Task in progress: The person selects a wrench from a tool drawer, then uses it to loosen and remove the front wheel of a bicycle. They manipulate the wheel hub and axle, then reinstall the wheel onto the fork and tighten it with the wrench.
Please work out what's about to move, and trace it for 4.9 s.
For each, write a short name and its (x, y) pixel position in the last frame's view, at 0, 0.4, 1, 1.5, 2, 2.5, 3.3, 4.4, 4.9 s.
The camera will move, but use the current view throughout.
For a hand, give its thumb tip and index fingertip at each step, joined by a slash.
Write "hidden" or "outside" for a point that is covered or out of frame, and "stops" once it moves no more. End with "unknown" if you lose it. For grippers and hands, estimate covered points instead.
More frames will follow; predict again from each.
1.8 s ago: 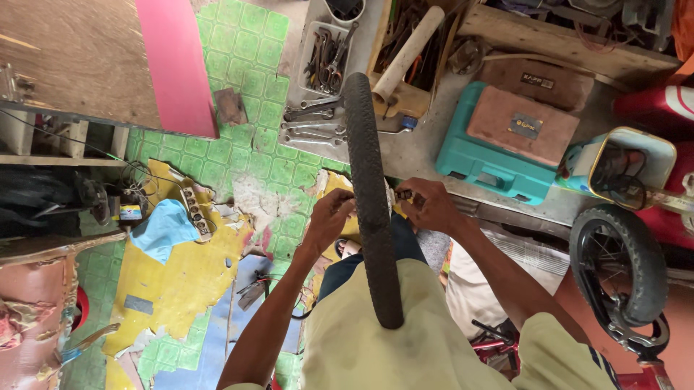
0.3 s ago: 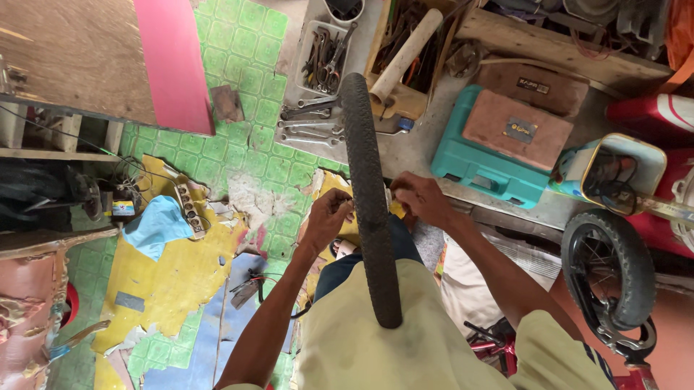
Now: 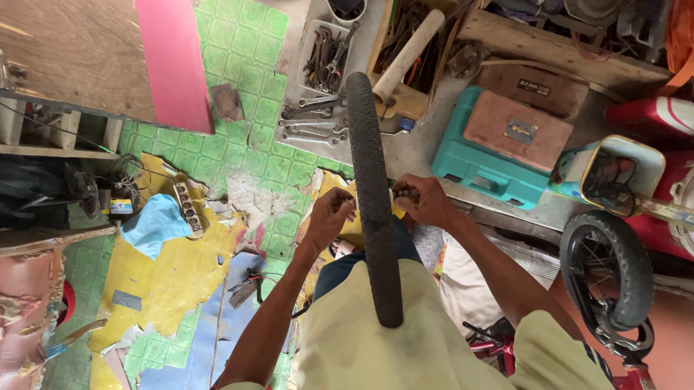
bicycle wheel with black tire and white rim: (374, 200) (377, 199) (381, 195) (371, 198) (369, 199) (368, 199) (368, 199) (369, 199) (390, 192)
right hand: (398, 200)/(397, 192) (397, 194)/(400, 201) (404, 193)/(400, 193) (404, 195)/(400, 193) (399, 201)/(396, 191) (394, 195)/(393, 190) (392, 196)/(392, 190) (394, 191)/(396, 199) (406, 189)/(400, 187)

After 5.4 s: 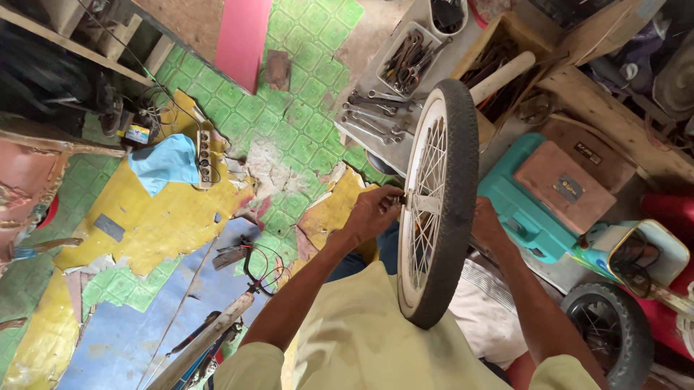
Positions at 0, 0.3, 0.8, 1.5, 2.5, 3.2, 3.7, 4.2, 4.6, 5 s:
bicycle wheel with black tire and white rim: (436, 204) (433, 204) (424, 205) (431, 205) (435, 204) (431, 205) (428, 206) (429, 204) (428, 203) (423, 193)
left hand: (399, 205)/(402, 192) (399, 207)/(401, 194) (396, 206)/(398, 196) (393, 206)/(393, 193) (393, 190)/(389, 203) (393, 191)/(391, 204) (398, 204)/(396, 197) (397, 204)/(397, 195) (393, 201)/(396, 195) (381, 199)/(384, 193)
right hand: (451, 212)/(449, 213) (459, 209)/(449, 204) (448, 215)/(444, 199) (450, 210)/(445, 196) (456, 211)/(449, 200) (459, 212)/(449, 199) (452, 212)/(447, 200) (453, 210)/(448, 200) (451, 206)/(445, 196) (442, 193)/(436, 185)

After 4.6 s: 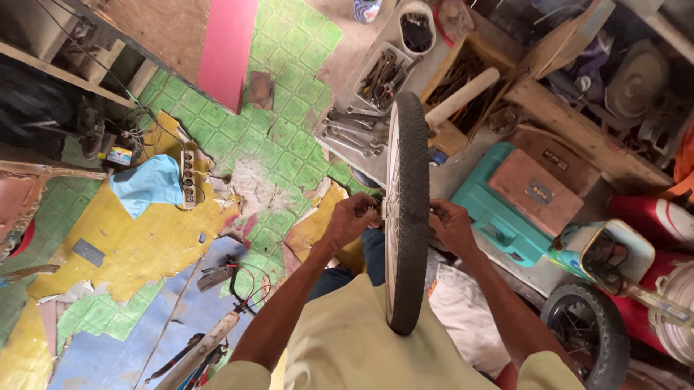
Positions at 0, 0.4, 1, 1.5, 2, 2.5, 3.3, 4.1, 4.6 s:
bicycle wheel with black tire and white rim: (407, 212) (400, 203) (294, 207) (220, 266) (200, 328) (182, 347) (151, 377) (145, 378) (146, 382)
left hand: (372, 212)/(375, 206) (360, 210)/(362, 204) (261, 253)/(264, 245) (222, 319)/(224, 312) (216, 372)/(218, 363) (206, 374)/(209, 367) outside stops
right hand: (429, 215)/(423, 206) (419, 202)/(413, 195) (320, 180)/(316, 186) (222, 236)/(228, 242) (184, 317)/(191, 317) (171, 348)/(172, 344) (137, 381)/(142, 381) (122, 379)/(128, 377) (126, 387)/(129, 385)

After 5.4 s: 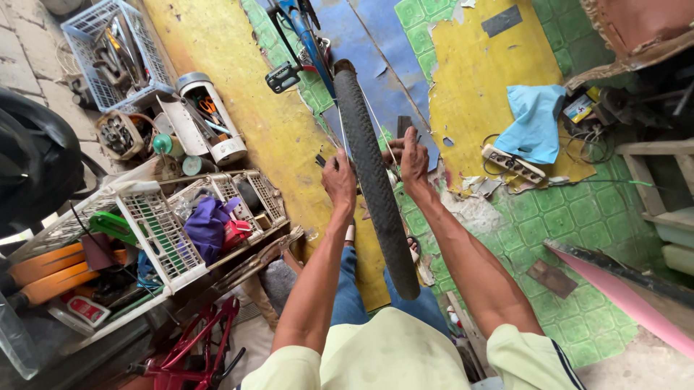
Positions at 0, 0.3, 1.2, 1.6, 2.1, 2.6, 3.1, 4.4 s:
left hand: (338, 141)/(348, 163) (342, 140)/(348, 161) (341, 147)/(352, 159) (328, 155)/(343, 171) (354, 185)/(361, 192) (357, 193)/(355, 188) stops
right hand: (412, 114)/(383, 136) (405, 114)/(381, 143) (403, 120)/(390, 144) (410, 150)/(403, 148) (387, 184)/(387, 170) (396, 181)/(393, 183) (410, 232)/(408, 223) (392, 270)/(406, 254)

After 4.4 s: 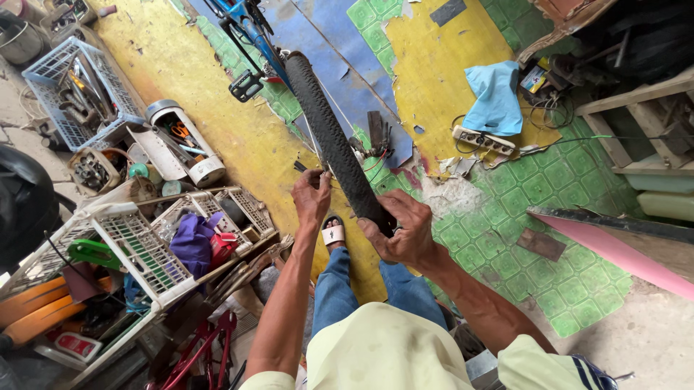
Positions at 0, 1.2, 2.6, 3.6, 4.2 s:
bicycle wheel with black tire and white rim: (337, 148) (348, 159) (348, 161) (343, 161) (342, 161)
left hand: (329, 168)/(324, 169) (328, 168)/(326, 160) (325, 163)/(323, 159) (332, 165)/(332, 167) (315, 163)/(329, 174)
right hand: (362, 218)/(374, 202) (356, 136)/(357, 148) (359, 144)/(356, 143) (360, 151)/(357, 141) (383, 170)/(382, 159)

